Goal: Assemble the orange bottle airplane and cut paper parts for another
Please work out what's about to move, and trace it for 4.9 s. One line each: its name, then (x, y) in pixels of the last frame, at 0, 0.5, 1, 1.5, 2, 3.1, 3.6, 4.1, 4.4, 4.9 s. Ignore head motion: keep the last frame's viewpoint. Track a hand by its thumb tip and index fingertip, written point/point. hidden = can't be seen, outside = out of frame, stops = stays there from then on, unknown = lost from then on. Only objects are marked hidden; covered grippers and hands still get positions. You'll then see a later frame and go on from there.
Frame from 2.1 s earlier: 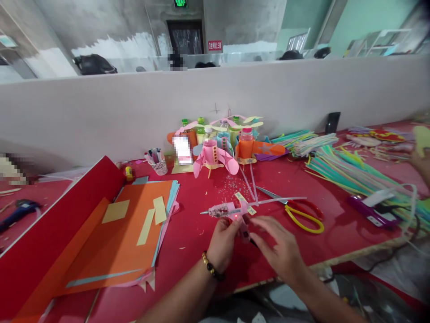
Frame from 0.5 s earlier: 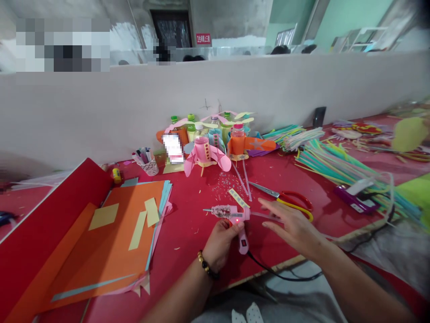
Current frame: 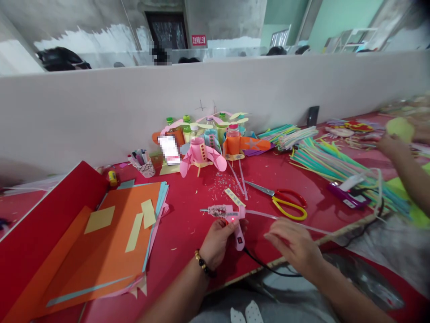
pink hot glue gun: (230, 214) (238, 219) (268, 192) (266, 198) (272, 196) (281, 200) (278, 201) (264, 216) (252, 218) (238, 217)
yellow paper strip with stars: (234, 197) (234, 197) (234, 197) (234, 197) (234, 197) (234, 197) (237, 203) (228, 233) stops
left hand: (239, 219)/(243, 222) (246, 227)/(249, 229) (264, 256)/(268, 270) (267, 262)/(267, 275) (266, 257)/(262, 266) (227, 194)/(231, 187) (229, 198)/(234, 201) (217, 249)/(229, 236) (233, 260)/(232, 238) (233, 261)/(232, 239)
right hand: (272, 231)/(272, 233) (242, 245)/(244, 238) (272, 213)/(275, 217) (273, 216)/(276, 221) (281, 213)/(281, 217) (288, 214)/(283, 211) (286, 222)/(279, 212) (271, 236)/(271, 232) (258, 235)/(254, 220) (246, 230)/(238, 219)

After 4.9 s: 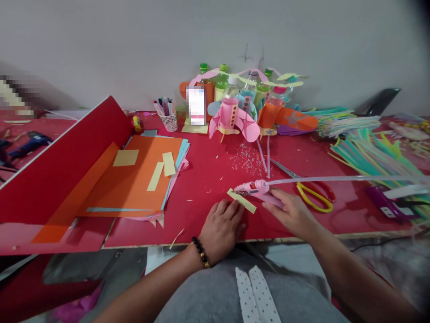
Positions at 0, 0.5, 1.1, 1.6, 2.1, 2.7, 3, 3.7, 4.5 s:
pink hot glue gun: (259, 189) (264, 194) (272, 206) (272, 202) (258, 196) (273, 207) (282, 213) (262, 195) (280, 212)
right hand: (265, 202)/(258, 191) (276, 208)/(266, 194) (275, 217)/(271, 212) (271, 214)/(260, 205) (259, 206)/(246, 192) (274, 219)/(264, 209) (284, 227)/(271, 213) (261, 207)/(251, 193) (281, 222)/(272, 215)

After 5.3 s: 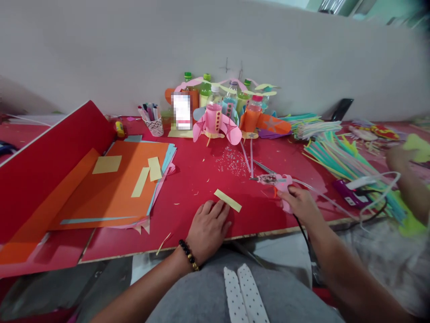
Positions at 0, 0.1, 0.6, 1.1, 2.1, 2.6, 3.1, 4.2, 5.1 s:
pink hot glue gun: (278, 183) (277, 181) (268, 184) (262, 186) stops
yellow paper strip with stars: (228, 200) (228, 200) (228, 200) (229, 201) (227, 202) (226, 202) (226, 205) (227, 206) (224, 210)
orange bottle airplane: (251, 118) (251, 118) (251, 118) (251, 118) (256, 118) (288, 176) (303, 203) (291, 212) (284, 217)
left hand: (229, 223)/(231, 208) (228, 222)/(230, 207) (216, 207)/(220, 199) (222, 202)/(228, 189) (220, 203)/(223, 193) (220, 206)/(219, 197) (219, 206)/(221, 198) (217, 208)/(220, 202) (209, 216)/(213, 212)
right hand: (277, 192)/(286, 201) (275, 189)/(285, 200) (270, 190)/(274, 196) (274, 138)/(275, 130) (259, 100)/(269, 97) (328, 159)/(329, 157) (356, 202)/(356, 202) (332, 216)/(340, 210) (324, 219)/(324, 213)

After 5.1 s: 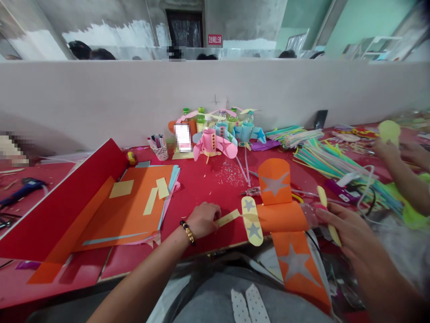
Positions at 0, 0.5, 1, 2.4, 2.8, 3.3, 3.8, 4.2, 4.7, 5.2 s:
yellow paper strip with stars: (228, 218) (224, 217) (224, 193) (244, 218) stops
orange bottle airplane: (282, 217) (275, 216) hidden (240, 214) stops
left hand: (214, 225)/(217, 221) (214, 227)/(213, 225) (204, 200)/(204, 203) (236, 237)/(241, 224) (237, 235)/(242, 221) (234, 232)/(239, 221) (230, 231)/(237, 221) (227, 223)/(231, 218) (237, 223)/(233, 208) (236, 217)/(238, 206)
right hand: (312, 211)/(313, 208) (304, 208)/(304, 206) unknown

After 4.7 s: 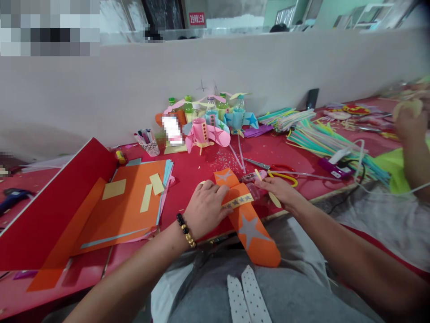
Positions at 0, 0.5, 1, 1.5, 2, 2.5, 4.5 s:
yellow paper strip with stars: (238, 202) (238, 202) (240, 200) (242, 200) (238, 193) (232, 182) (257, 127)
orange bottle airplane: (236, 197) (237, 197) (237, 197) (237, 196) (234, 190) (228, 176) (252, 126)
left hand: (233, 209)/(228, 195) (232, 204)/(234, 193) (238, 208)/(252, 202) (230, 203)/(249, 199) (237, 196)/(238, 172) (193, 187)/(198, 176) unknown
right hand: (254, 182)/(260, 189) (254, 183)/(261, 190) (254, 183)/(260, 190) (252, 182)/(257, 188) (245, 173)/(253, 177) (234, 154)/(245, 151) (250, 108)/(252, 99)

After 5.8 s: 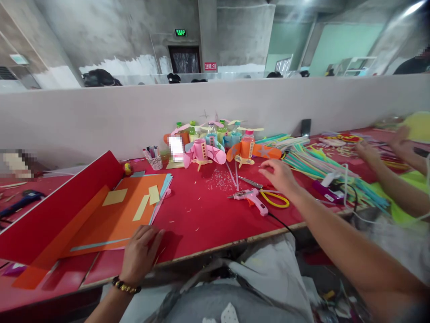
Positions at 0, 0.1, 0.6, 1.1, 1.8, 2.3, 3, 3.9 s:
yellow paper strip with stars: (251, 149) (251, 149) (251, 149) (249, 149) (247, 148) (243, 147) stops
left hand: (162, 233)/(162, 235) (162, 232)/(161, 236) (159, 234)/(159, 236) (160, 234)/(160, 236) (160, 233)/(160, 236) (160, 234)/(161, 235) (160, 234)/(160, 235) (188, 155)/(185, 150)
right hand: (260, 170)/(260, 169) (263, 159)/(264, 156) (255, 146)/(257, 143) (250, 146)/(254, 147) (246, 144)/(250, 146) (242, 143)/(246, 144) (263, 173)/(261, 174) (269, 191)/(267, 197)

